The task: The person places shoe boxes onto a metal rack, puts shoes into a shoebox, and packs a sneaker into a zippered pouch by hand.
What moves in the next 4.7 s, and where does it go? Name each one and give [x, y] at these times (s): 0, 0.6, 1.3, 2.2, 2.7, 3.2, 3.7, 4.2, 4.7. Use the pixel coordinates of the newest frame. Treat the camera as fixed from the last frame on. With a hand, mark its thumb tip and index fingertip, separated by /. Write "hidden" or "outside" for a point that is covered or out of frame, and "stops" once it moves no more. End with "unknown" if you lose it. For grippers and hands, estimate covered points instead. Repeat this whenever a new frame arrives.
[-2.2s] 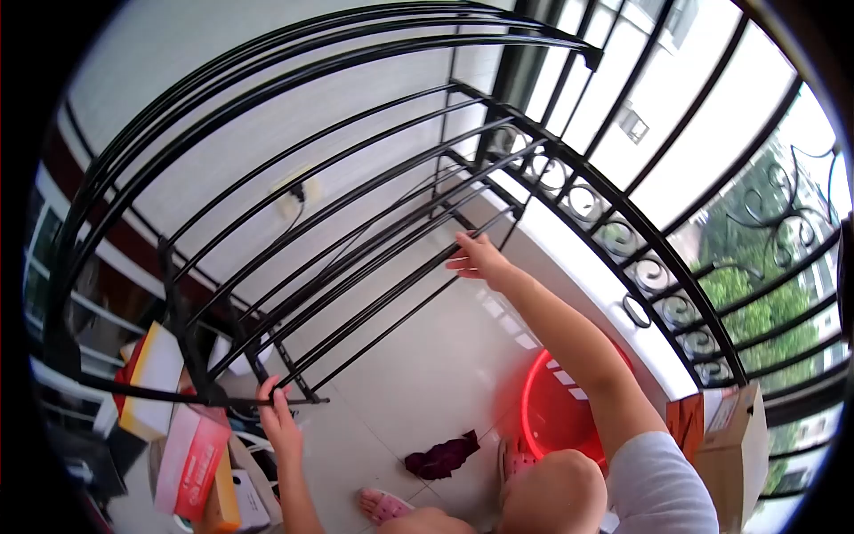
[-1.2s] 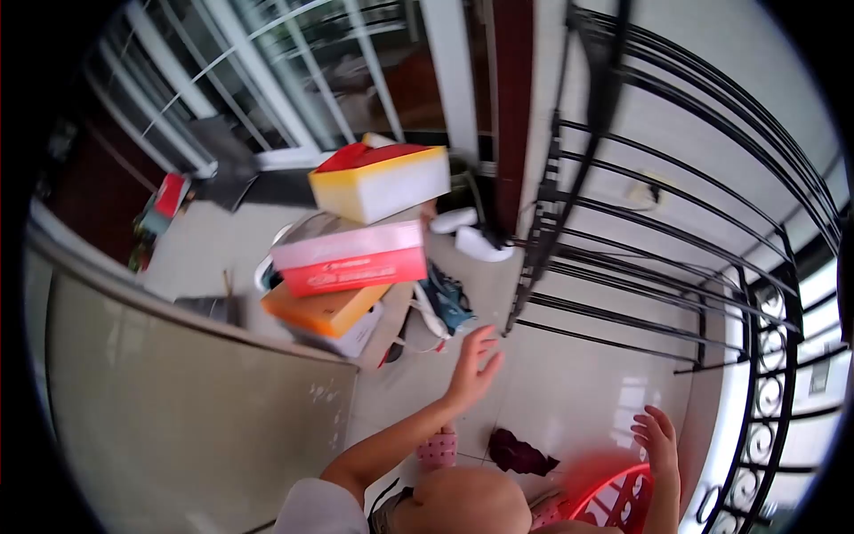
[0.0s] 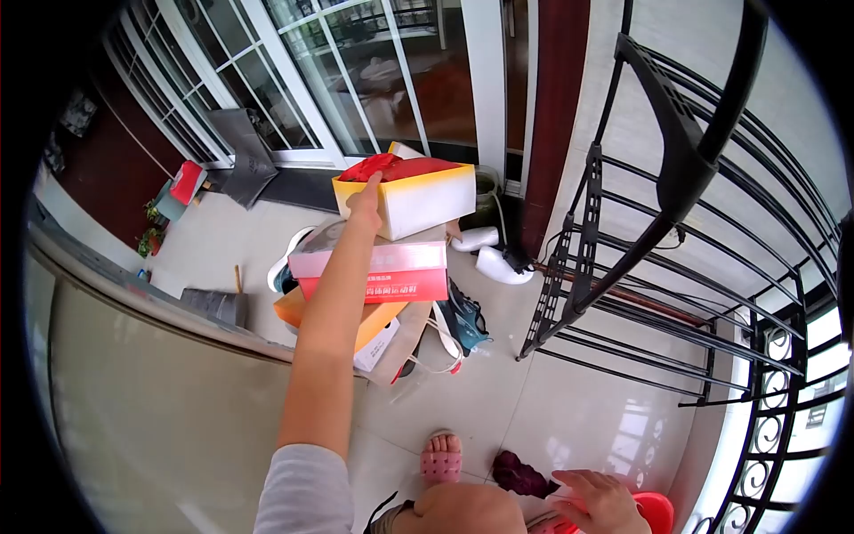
yellow and white shoebox with red bag: [407, 191] [402, 198] [413, 274] [442, 414] [517, 454] [554, 437] stops
orange Moolin shoebox lid: [374, 318] [374, 318] [374, 318] [374, 318] [374, 318] [374, 318] [374, 318] [374, 318] [338, 306]
left hand: [378, 174]/[365, 192] [349, 200]/[345, 198] [333, 340]/[301, 294] [370, 437]/[363, 413] [460, 453]/[460, 432] [505, 453]/[507, 425] [499, 464]/[494, 452] [488, 420]/[490, 410] [366, 325]/[369, 292]
right hand: [567, 503]/[565, 475] [575, 509]/[575, 480] [514, 313]/[500, 311] [510, 480]/[524, 431] [560, 499]/[576, 462] [599, 466]/[608, 436] [599, 465]/[604, 448] [599, 464]/[596, 450] [601, 467]/[597, 454]

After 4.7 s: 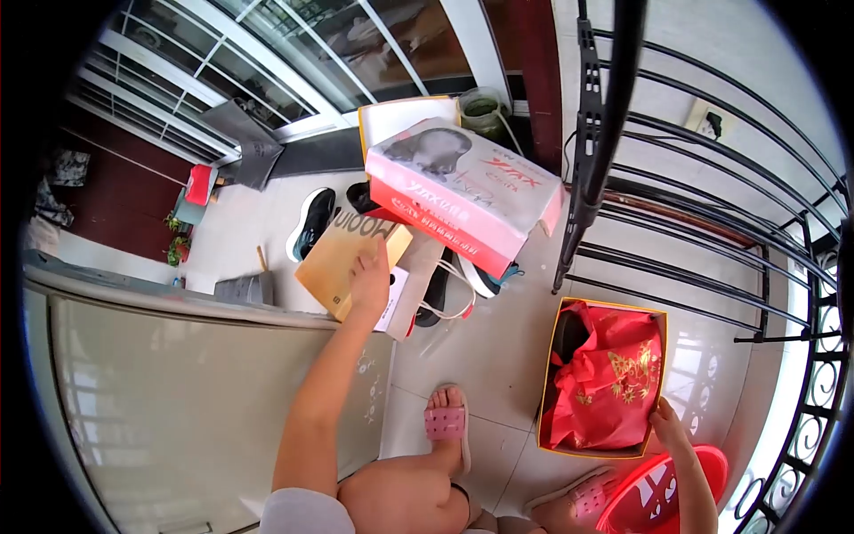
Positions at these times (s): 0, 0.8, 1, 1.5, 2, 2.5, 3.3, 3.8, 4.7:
orange Moolin shoebox lid: [347, 260] [391, 324] [412, 362] [562, 391] [599, 384] [588, 386] [592, 390] [584, 386] [555, 381]
left hand: [380, 275]/[376, 239] [450, 413]/[485, 372] [495, 454]/[533, 428] [509, 371]/[479, 328] [568, 381]/[556, 355] [571, 377]/[562, 355] [577, 382]/[566, 350] [575, 380]/[568, 360] [585, 321]/[577, 294]
right hand: [654, 415]/[649, 399] [592, 342]/[556, 344] [530, 365]/[526, 347] [630, 462]/[653, 410] [652, 432]/[669, 397] [660, 411]/[664, 396] [662, 407]/[662, 392] [666, 394]/[663, 386] [679, 338]/[678, 331]

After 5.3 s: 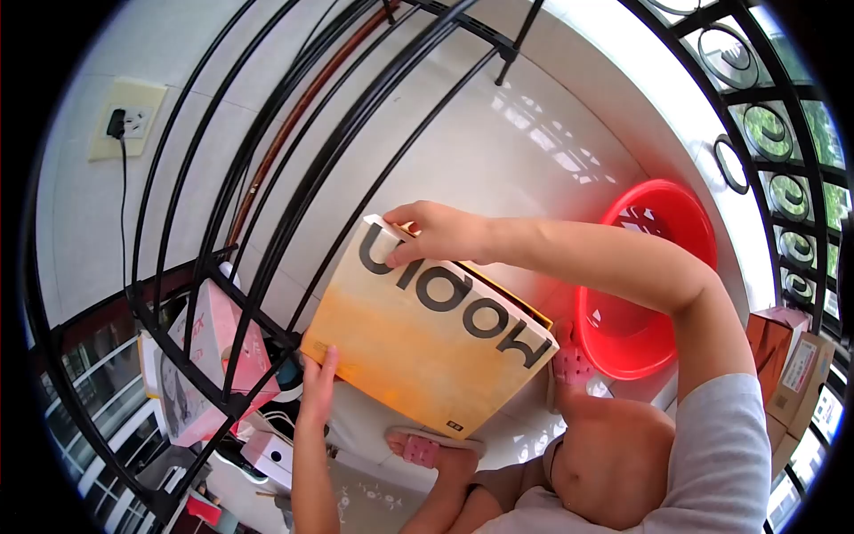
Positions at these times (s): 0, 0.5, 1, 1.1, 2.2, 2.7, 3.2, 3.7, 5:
yellow and white shoebox with red bag: [507, 296] [507, 296] hidden hidden hidden hidden hidden [369, 334] [342, 317]
orange Moolin shoebox lid: [424, 330] [426, 335] [429, 336] [428, 336] [414, 342] [407, 411] [271, 328] [245, 305] [240, 311]
left hand: [330, 348]/[320, 332] [328, 344]/[322, 331] [331, 345]/[317, 333] [333, 343]/[318, 332] [408, 395]/[424, 370] [405, 458]/[401, 416] [268, 393]/[295, 351] [286, 397]/[304, 355] [199, 401]/[221, 391]
right hand: [388, 260]/[384, 232] [476, 325]/[492, 289] [472, 306]/[492, 277] [474, 305]/[491, 279] [491, 332]/[477, 288] [525, 400]/[506, 337] [356, 265]/[358, 239] [351, 248]/[355, 227] [418, 322]/[414, 301]

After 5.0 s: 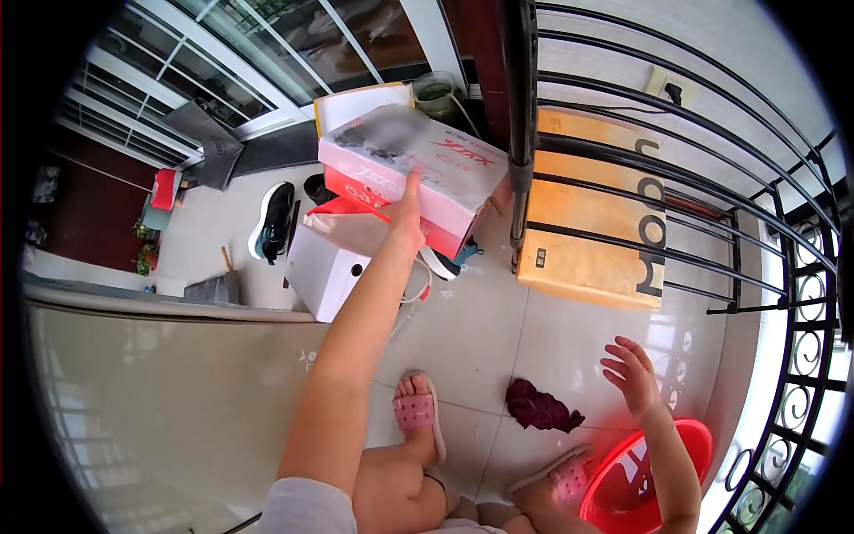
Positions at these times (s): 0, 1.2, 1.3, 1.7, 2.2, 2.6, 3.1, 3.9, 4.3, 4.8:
pink and red YJAX shoebox: [416, 170] [476, 360] [477, 364] [483, 377] [474, 363] [496, 365] [496, 360] [503, 361] [477, 375] [487, 367]
left hand: [418, 173]/[408, 193] [420, 409]/[430, 395] [428, 416]/[431, 397] [425, 390]/[457, 410] [484, 382]/[504, 381] [500, 364]/[520, 323] [482, 388]/[501, 384] [488, 376]/[499, 370] [367, 346]/[378, 341] [459, 399]/[466, 394]
right hand: [625, 349]/[619, 340] [567, 365]/[547, 348] [572, 359]/[554, 343] [599, 339]/[574, 344] [636, 334]/[607, 335] [561, 500]/[580, 463] [585, 472]/[597, 434] [585, 480]/[598, 429] [536, 501]/[522, 453] [587, 398]/[577, 369]

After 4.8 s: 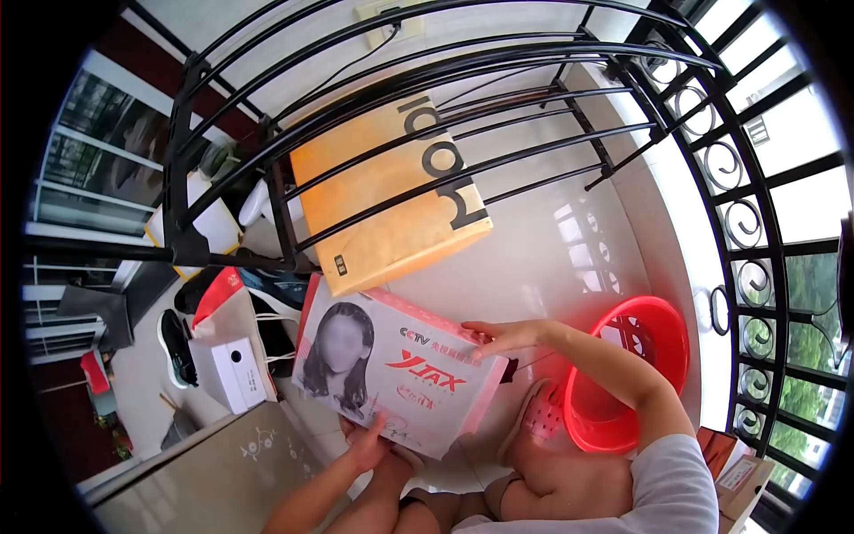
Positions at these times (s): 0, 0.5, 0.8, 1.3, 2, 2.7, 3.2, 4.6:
pink and red YJAX shoebox: [398, 367] [400, 386] [403, 415] [521, 332] [629, 263] [544, 140] [531, 130] [490, 142]
small white box base: [240, 374] [240, 374] [240, 374] [240, 374] [240, 374] [240, 374] [240, 374] [257, 365]
small white box lid: [209, 371] [209, 371] [209, 371] [209, 371] [209, 371] [209, 371] [209, 371] [208, 354]
left hand: [379, 414]/[390, 403] [378, 444]/[393, 431] [379, 473]/[390, 454] [455, 457]/[462, 414] [570, 326]/[552, 298] [462, 331]/[445, 302] [377, 315]/[368, 309] [230, 402]/[252, 384]
right hand: [475, 358]/[466, 328] [479, 404]/[463, 346] [522, 443]/[485, 373] [651, 441]/[642, 337] [695, 337]/[664, 334] [636, 171]/[609, 178] [637, 163]/[605, 161] [479, 349]/[471, 342]

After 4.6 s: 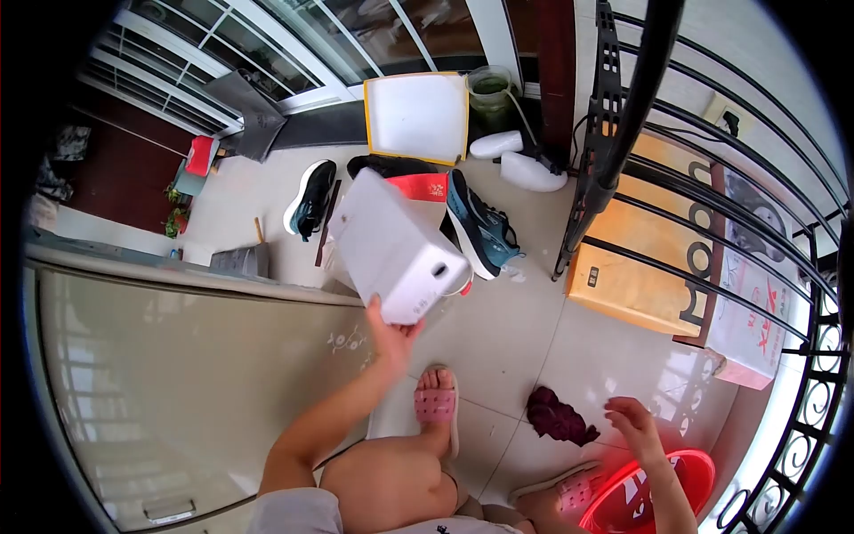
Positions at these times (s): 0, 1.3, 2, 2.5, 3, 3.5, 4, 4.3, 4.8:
small white box base: [423, 284] [521, 355] [516, 340] [516, 340] [516, 340] [514, 346] [497, 368] stops
small white box lid: [378, 236] [523, 337] [441, 356] [479, 398] [632, 366] [611, 362] stops
yellow rubber duck: hidden hidden [527, 304] [527, 304] [527, 304] [521, 310] [395, 219] [414, 194] [395, 204]
left hand: [370, 295]/[396, 293] [479, 403]/[470, 352] [428, 352]/[466, 360] [433, 344]/[460, 346] [527, 321]/[498, 300] [524, 318]/[506, 296] [405, 217]/[382, 213] [434, 203]/[408, 179] [523, 172]/[501, 157]
right hand: [615, 413]/[611, 402] [547, 381]/[558, 366] [467, 455]/[472, 411] [564, 475]/[565, 440] [627, 423]/[639, 415] [544, 398]/[563, 365] [545, 416]/[551, 380] [540, 412]/[559, 374] [570, 423]/[575, 395]

